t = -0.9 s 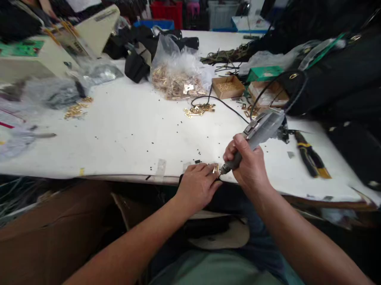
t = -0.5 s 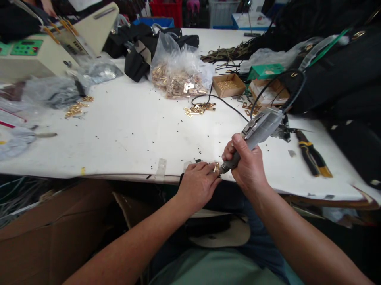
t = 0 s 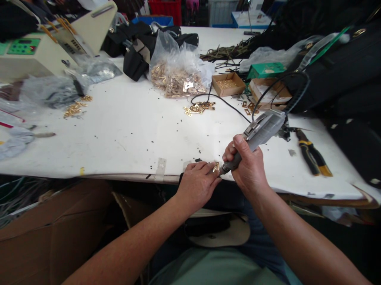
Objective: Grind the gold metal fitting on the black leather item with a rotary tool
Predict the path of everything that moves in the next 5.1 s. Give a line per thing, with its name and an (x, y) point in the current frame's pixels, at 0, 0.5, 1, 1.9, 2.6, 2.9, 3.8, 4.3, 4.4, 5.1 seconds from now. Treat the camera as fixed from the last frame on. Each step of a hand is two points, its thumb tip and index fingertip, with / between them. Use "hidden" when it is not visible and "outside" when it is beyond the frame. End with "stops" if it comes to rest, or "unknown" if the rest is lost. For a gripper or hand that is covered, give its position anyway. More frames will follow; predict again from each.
grey corded rotary tool: (255, 138) (259, 136) (244, 131) (228, 134) (283, 114) (336, 102) (297, 108) (305, 108) (304, 110) (255, 137)
right hand: (236, 136)/(236, 148) (240, 133)/(239, 144) (223, 132)/(225, 137) (208, 145)/(213, 152) (256, 117)/(250, 130) (318, 94)/(306, 110) (280, 102)/(276, 114) (287, 101)/(282, 115) (287, 103)/(281, 118) (239, 134)/(237, 144)

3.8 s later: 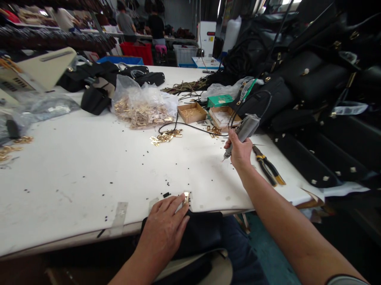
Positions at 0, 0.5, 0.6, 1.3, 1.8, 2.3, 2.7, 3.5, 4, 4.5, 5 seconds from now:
grey corded rotary tool: (243, 134) (246, 135) (244, 139) (208, 170) (209, 171) (212, 169) (209, 169) (192, 174) (186, 176) (206, 160) (197, 176)
left hand: (185, 216)/(190, 205) (185, 216)/(191, 206) (185, 216)/(191, 206) (189, 218)/(192, 207) (189, 217)/(192, 207) (190, 221)/(192, 207) (191, 220)/(189, 207) (191, 220)/(189, 211) (192, 219)/(189, 209) (191, 220)/(185, 214) (189, 225)/(186, 212)
right hand: (230, 130)/(231, 140) (232, 132)/(233, 142) (230, 135)/(231, 145) (193, 170)/(197, 178) (195, 171)/(198, 181) (197, 169)/(201, 177) (191, 171)/(195, 181) (167, 189)/(179, 195) (167, 197)/(177, 202) (183, 170)/(187, 171) (199, 185)/(199, 178)

